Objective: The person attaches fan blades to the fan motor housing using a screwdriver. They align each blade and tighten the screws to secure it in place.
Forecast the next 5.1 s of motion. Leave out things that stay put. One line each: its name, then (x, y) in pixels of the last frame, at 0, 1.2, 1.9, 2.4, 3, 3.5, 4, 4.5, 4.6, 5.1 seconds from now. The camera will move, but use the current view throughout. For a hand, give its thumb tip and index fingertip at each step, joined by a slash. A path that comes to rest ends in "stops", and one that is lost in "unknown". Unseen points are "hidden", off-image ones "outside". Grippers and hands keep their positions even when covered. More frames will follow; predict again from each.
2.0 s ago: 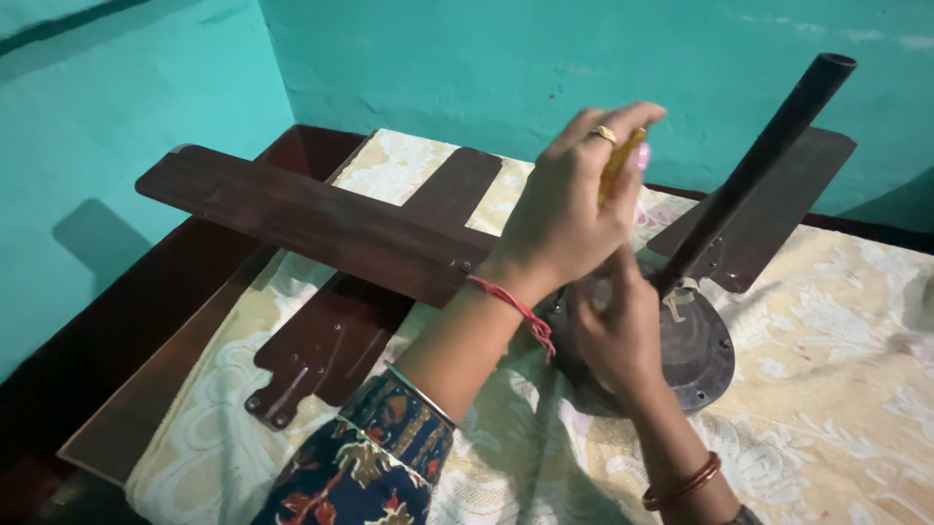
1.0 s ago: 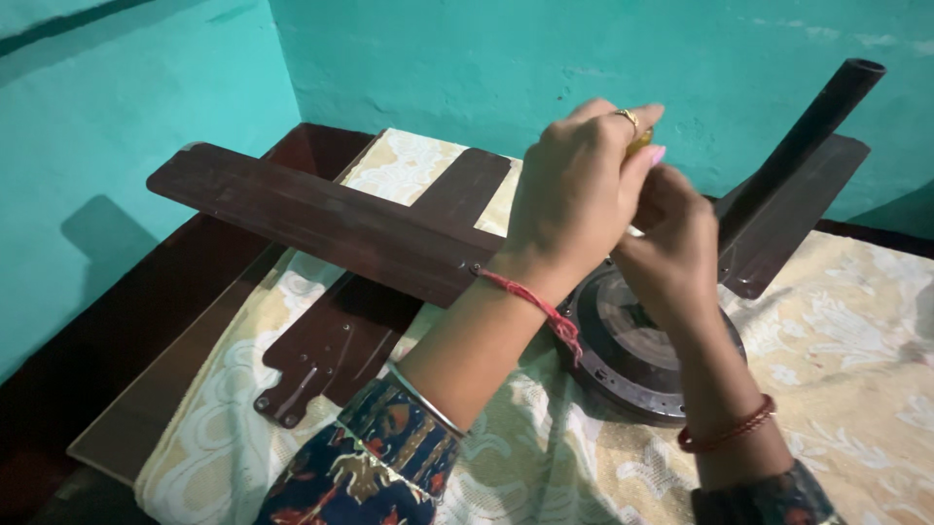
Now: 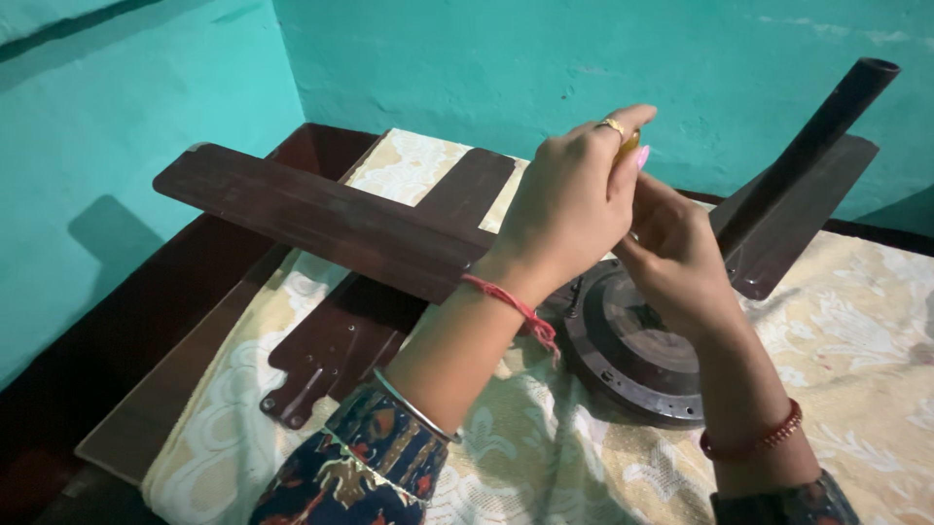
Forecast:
yellow-handled screwdriver: (623, 160) (636, 160) (629, 178) (637, 169) (617, 172) (532, 189) (343, 291) (299, 283) (293, 286) (290, 304)
brown fan blade: (391, 300) (391, 300) (391, 300) (391, 300) (391, 300) (391, 300) (391, 300) (369, 288) (364, 289) (361, 293)
left hand: (644, 143)/(653, 105) (653, 155)/(655, 120) (664, 167)/(660, 116) (647, 169)/(662, 102) (636, 179)/(649, 107) (564, 184)/(542, 118) (384, 327)/(338, 293) (332, 298)/(294, 294) (324, 297)/(289, 295) (314, 312)/(285, 320)
right hand: (598, 229)/(601, 171) (602, 209)/(612, 182) (605, 207)/(610, 180) (608, 211)/(615, 174) (623, 348)/(625, 311) (760, 392)/(772, 382) (461, 384)/(451, 367) (399, 339)/(392, 312) (390, 342)/(408, 312) (386, 375)/(413, 334)

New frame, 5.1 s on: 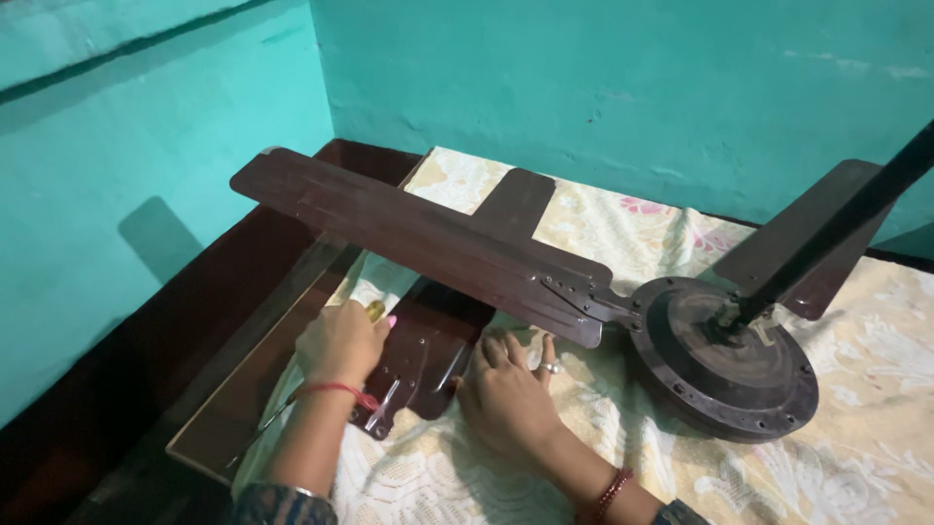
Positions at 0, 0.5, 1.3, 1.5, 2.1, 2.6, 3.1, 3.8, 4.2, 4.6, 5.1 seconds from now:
yellow-handled screwdriver: (369, 315) (268, 318) (71, 460) (82, 457) outside outside (460, 300) (726, 333) (733, 299) (745, 299) (781, 270)
ceiling fan motor with downrod and two blades: (724, 356) (724, 356) (724, 356) (724, 356) (724, 356) (724, 356) (724, 356) (726, 375) (732, 369) (747, 364) (764, 365)
brown fan blade: (445, 306) (388, 317) (267, 410) (262, 408) (126, 497) (184, 377) outside outside outside outside outside
left hand: (392, 323)/(363, 329) (209, 395)/(293, 336) (106, 512)/(140, 467) (114, 476)/(111, 486) outside outside (516, 286)/(470, 296) (758, 365)/(742, 315) (760, 360)/(752, 264) (780, 354)/(784, 284) (834, 273)/(803, 258)
right hand: (463, 385)/(483, 347) (494, 326)/(512, 336) (519, 369)/(520, 374) (528, 367)/(530, 370) (460, 416)/(458, 400) outside/(276, 407) (892, 426)/(879, 384) outside outside outside outside

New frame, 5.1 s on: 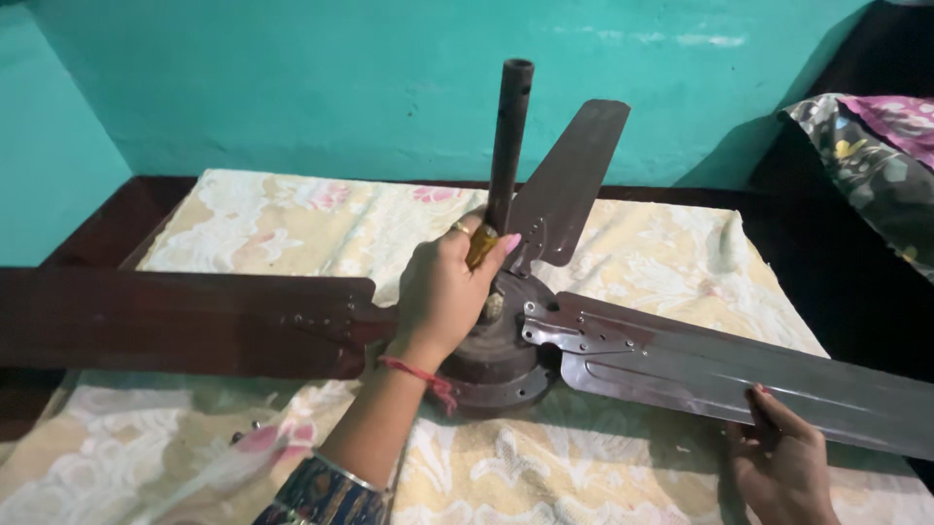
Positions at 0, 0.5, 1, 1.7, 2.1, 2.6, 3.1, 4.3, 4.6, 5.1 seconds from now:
yellow-handled screwdriver: (479, 248) (426, 339) (462, 367) (408, 471) (281, 486) (129, 498) (136, 494) (552, 409) (573, 406) (563, 405)
brown fan blade: (752, 379) (753, 396) (790, 431) (708, 423) (640, 441) (640, 441) (640, 441) (795, 439) (783, 419) (748, 412)
small dark screw: (257, 424) hidden hidden hidden hidden hidden hidden hidden (572, 331) (548, 337)
left hand: (514, 242)/(498, 232) (461, 432)/(434, 289) (519, 407)/(438, 313) (507, 425)/(507, 400) (316, 519)/(291, 430) outside/(129, 440) outside/(137, 436) (585, 404)/(578, 417) (606, 384)/(611, 391) (593, 380)/(601, 394)
right hand: (767, 396)/(761, 393) (777, 399)/(772, 396) (782, 399)/(779, 398) (768, 408)/(758, 392) (729, 432)/(731, 418) (263, 496)/(286, 450) outside/(248, 498) (625, 357)/(619, 340) (585, 333)/(580, 315) (572, 339)/(566, 326)

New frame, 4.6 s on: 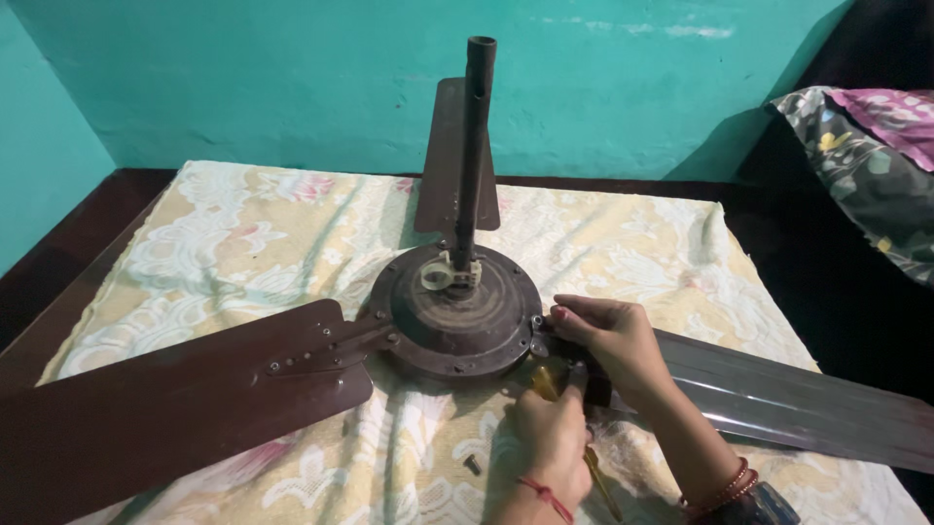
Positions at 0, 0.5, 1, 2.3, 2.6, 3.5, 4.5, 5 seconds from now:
yellow-handled screwdriver: (549, 389) (539, 388) (543, 392) (421, 226) (375, 314) (535, 179) (535, 167) (544, 153)
ceiling fan motor with downrod and two blades: (455, 309) (455, 309) (455, 309) (455, 309) (462, 305) (423, 303) stops
brown fan blade: (744, 394) (710, 387) (702, 413) (734, 405) (721, 401) (737, 410) (725, 403) (717, 405)
small dark screw: (550, 316) (525, 321) (533, 322) (533, 315) (530, 312) (523, 300) hidden hidden
left hand: (581, 367)/(586, 374) (568, 363)/(576, 378) (572, 365)/(580, 390) (440, 281)/(406, 236) (405, 368)/(355, 321) (558, 203)/(537, 144) (558, 177)/(541, 98) (580, 148)/(583, 73)
right hand: (560, 316)/(556, 300) (548, 323)/(542, 310) (551, 321)/(547, 312) (546, 319)/(541, 307) (544, 317)/(537, 303) (529, 304)/(528, 297) (522, 301)/(523, 294) (520, 303)/(522, 298)

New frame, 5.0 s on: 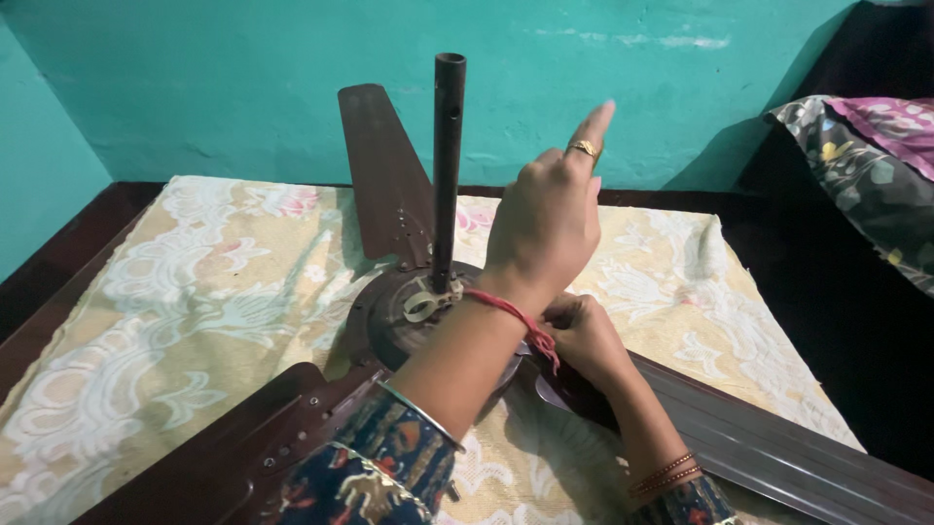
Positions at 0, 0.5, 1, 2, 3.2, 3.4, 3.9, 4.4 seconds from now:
yellow-handled screwdriver: (563, 183) (571, 169) hidden hidden (572, 167) (583, 166) (561, 182) (577, 179)
brown fan blade: (744, 443) (745, 448) (736, 443) (718, 434) (743, 442) (740, 442) (735, 443) (732, 439)
left hand: (599, 177)/(602, 102) (589, 163)/(587, 136) (597, 170)/(593, 132) (596, 172)/(586, 143) (585, 166)/(585, 126) (593, 172)/(591, 132) (585, 175)/(581, 114) (592, 177)/(588, 144)

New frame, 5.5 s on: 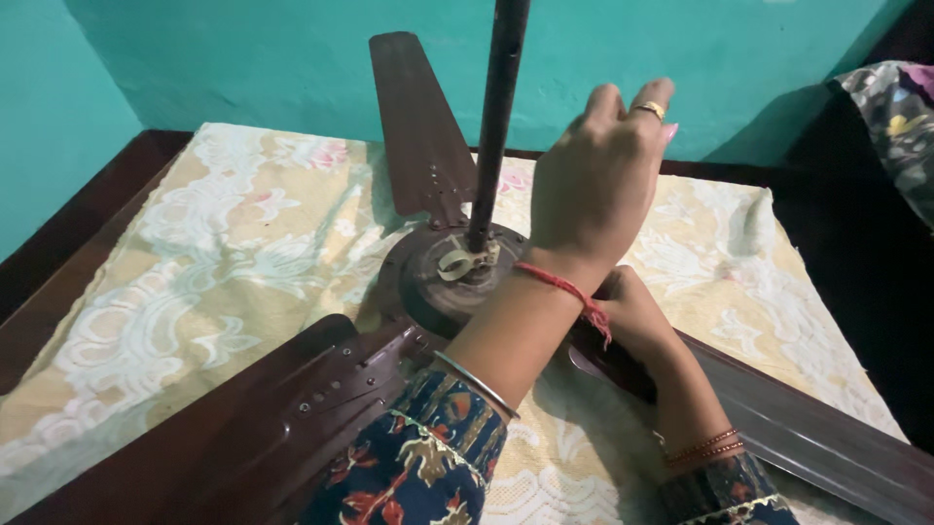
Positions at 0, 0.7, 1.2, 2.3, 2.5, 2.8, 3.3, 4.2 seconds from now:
yellow-handled screwdriver: hidden (645, 132) (650, 130) (643, 133) (659, 113) (644, 124) (653, 118) (627, 117)
brown fan blade: (776, 414) (807, 420) (831, 349) (814, 364) (816, 364) (818, 365) (806, 352) (795, 347)
left hand: (667, 132)/(662, 88) (658, 145)/(666, 74) (664, 150)/(668, 82) (663, 120)/(657, 81) (677, 111)/(682, 71) (681, 113)/(671, 87) (675, 117)/(675, 63) (643, 129)/(640, 72)
right hand: (565, 299)/(562, 293) (671, 419)/(645, 432) (726, 343)/(737, 363) (718, 350)/(722, 371) (720, 352)/(732, 378) (720, 354)/(725, 373) (714, 350)/(725, 360) (714, 344)/(724, 353)

